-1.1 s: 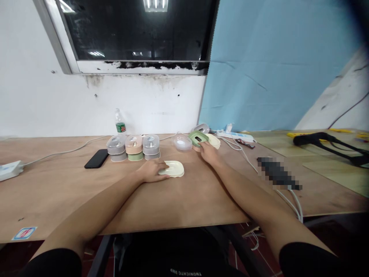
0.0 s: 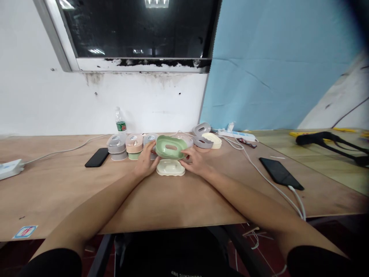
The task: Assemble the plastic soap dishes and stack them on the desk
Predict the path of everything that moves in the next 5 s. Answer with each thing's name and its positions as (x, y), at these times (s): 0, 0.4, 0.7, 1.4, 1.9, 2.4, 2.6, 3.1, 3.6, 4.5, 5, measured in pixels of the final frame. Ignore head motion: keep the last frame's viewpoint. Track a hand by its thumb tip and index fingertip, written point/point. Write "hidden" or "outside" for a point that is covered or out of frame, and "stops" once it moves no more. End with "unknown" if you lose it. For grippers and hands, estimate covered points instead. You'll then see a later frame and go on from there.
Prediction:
green soap dish body: (171, 147) (173, 157) (171, 165) (172, 167) (172, 167) (172, 167) (172, 167) (172, 166) (172, 166) (117, 131) (116, 137)
clear plastic lid: (184, 139) (184, 139) (184, 139) (184, 142) (171, 155) (172, 160) (172, 160) (173, 160) (172, 160) (116, 127) (116, 132)
left hand: (160, 157)/(156, 142) (160, 159)/(160, 149) (158, 161)/(158, 162) (160, 157)/(159, 150) (162, 162)/(160, 147) (165, 163)/(163, 156) (166, 167)/(165, 155) (169, 171)/(163, 156) (166, 177)/(165, 155) (124, 139)/(104, 129) (127, 140)/(104, 134)
right hand: (180, 161)/(180, 153) (184, 150)/(182, 150) (179, 155)/(177, 154) (189, 146)/(189, 141) (181, 152)/(179, 147) (178, 154)/(180, 161) (179, 154)/(182, 162) (180, 155)/(177, 156) stops

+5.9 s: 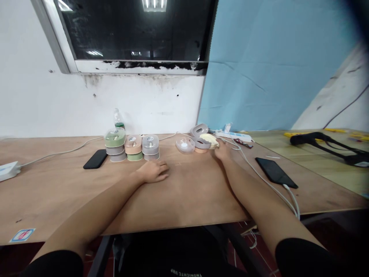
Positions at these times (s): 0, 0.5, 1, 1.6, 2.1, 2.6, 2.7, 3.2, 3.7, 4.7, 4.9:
cream soap dish base: (210, 140) (220, 129) (169, 164) (173, 169) stops
gray soap dish body: (201, 143) (201, 143) (201, 143) (201, 143) (201, 143) (201, 143) (201, 143) (201, 143) (199, 142) (173, 163) (173, 165)
clear plastic lid: (185, 144) (185, 144) (185, 144) (184, 144) (183, 141) (169, 153) (169, 154) (168, 157) (170, 153) stops
left hand: (167, 176)/(170, 171) (164, 172)/(165, 167) (162, 169)/(162, 157) (165, 176)/(159, 172) (163, 170)/(162, 164) (156, 157)/(155, 146) (157, 158)/(156, 146) (161, 164)/(162, 161) (162, 165)/(164, 156) (161, 164)/(162, 156) (162, 165)/(162, 159)
right hand: (216, 147)/(216, 141) (217, 140)/(219, 138) (178, 175)/(176, 166) (191, 151)/(187, 148) (190, 148)/(191, 146) (179, 156)/(181, 158) (180, 156)/(183, 160) (185, 155)/(181, 147) (201, 147)/(201, 145) (181, 155)/(180, 158) (179, 156)/(182, 162)

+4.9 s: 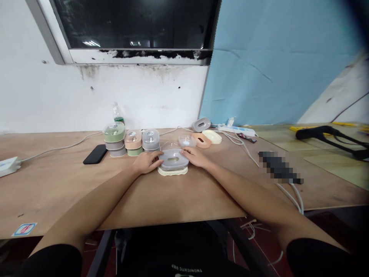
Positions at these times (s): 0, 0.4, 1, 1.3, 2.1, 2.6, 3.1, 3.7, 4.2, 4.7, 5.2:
gray soap dish body: (174, 160) (171, 165) (170, 167) (171, 168) (170, 164) (170, 164) (170, 164) (171, 165) (172, 163) (172, 161) (172, 156)
clear plastic lid: (171, 146) (171, 146) (171, 146) (171, 146) (172, 146) (168, 148) (169, 150) (170, 157) (171, 155) stops
left hand: (162, 160)/(163, 154) (162, 161)/(161, 158) (163, 167)/(165, 156) (164, 169)/(168, 159) (162, 160)/(163, 149) (159, 154)/(156, 144) (158, 152)/(156, 142) (163, 161)/(160, 155) (164, 162)/(163, 152) (165, 169)/(165, 152) (163, 166)/(167, 149)
right hand: (180, 151)/(183, 156) (177, 156)/(182, 162) (176, 158)/(175, 160) (176, 159)/(176, 160) (180, 151)/(180, 150) (178, 157)/(176, 151) (176, 157)/(174, 145) (178, 165)/(173, 151) (180, 157)/(174, 147) (180, 154)/(174, 148) (180, 154)/(178, 142)

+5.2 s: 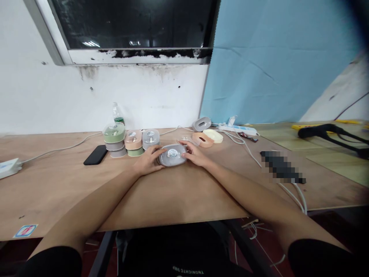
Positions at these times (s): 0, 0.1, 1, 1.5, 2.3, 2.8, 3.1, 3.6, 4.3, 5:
gray soap dish body: (172, 156) (173, 154) (137, 133) (134, 134) stops
clear plastic lid: (172, 153) (173, 151) (136, 126) (134, 128) stops
cream soap dish base: (213, 135) (213, 135) (213, 135) (213, 135) (212, 135) (210, 136) (211, 136) (217, 140) (181, 163) (173, 162)
left hand: (163, 166)/(167, 149) (164, 165)/(167, 149) (143, 141)/(132, 130) (138, 139)/(131, 129) (160, 162)/(161, 160) (160, 162)/(161, 160) (160, 163)/(160, 161) (160, 163)/(161, 161) (163, 164)/(164, 152) (165, 171)/(163, 163)
right hand: (181, 154)/(178, 141) (182, 152)/(179, 142) (183, 147)/(180, 146) (195, 137)/(193, 138) (210, 138)/(211, 139) (210, 139)/(212, 137) (207, 139)/(214, 140) (214, 142)/(221, 137) (183, 152)/(179, 152) (193, 147)/(197, 148)

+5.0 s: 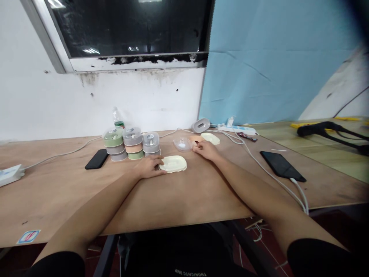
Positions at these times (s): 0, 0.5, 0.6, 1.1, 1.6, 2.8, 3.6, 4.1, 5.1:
peach soap dish body: (197, 143) (175, 154) (173, 153) (171, 164) stops
clear plastic lid: (182, 144) (182, 144) (182, 144) (182, 144) (182, 146) (183, 146) (172, 154) (170, 159) (171, 158)
left hand: (166, 173)/(164, 165) (161, 161)/(161, 148) (159, 160)/(160, 151) (160, 156)/(156, 166) (160, 157)/(158, 165) (160, 158)/(160, 161) (164, 164)/(163, 151) (165, 171)/(164, 154) (165, 176)/(165, 152)
right hand: (193, 148)/(197, 149) (184, 159)/(183, 149) (182, 156)/(181, 148) (179, 153)/(175, 155) (181, 149)/(178, 145) (186, 146)/(184, 141) (181, 150)/(180, 147) (177, 161)/(175, 152) (179, 174)/(172, 150)

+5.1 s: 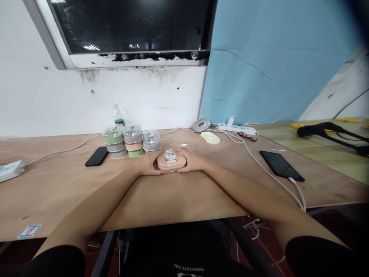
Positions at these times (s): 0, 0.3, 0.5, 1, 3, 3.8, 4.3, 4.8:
peach soap dish body: (171, 162) (173, 155) (173, 156) (165, 147) (150, 137) stops
clear plastic lid: (171, 156) (175, 149) (174, 150) (162, 140) (150, 130) stops
cream soap dish base: (210, 138) (210, 138) (210, 138) (210, 138) (213, 144) (200, 158) (200, 160) (186, 165)
gray soap dish body: (201, 125) (201, 125) (201, 125) (201, 125) (201, 125) (201, 125) (210, 138) (192, 143)
left hand: (164, 173)/(165, 150) (165, 168)/(165, 147) (162, 164)/(165, 149) (153, 153)/(157, 143) (170, 167)/(172, 164) (170, 169)/(172, 160) (171, 169)/(174, 160) (172, 182)/(177, 165)
right hand: (179, 173)/(172, 148) (179, 166)/(179, 141) (179, 167)/(179, 143) (178, 161)/(181, 137) (193, 145)/(191, 141) (195, 147)/(194, 143) (204, 146)/(205, 138) (191, 148)/(193, 142)

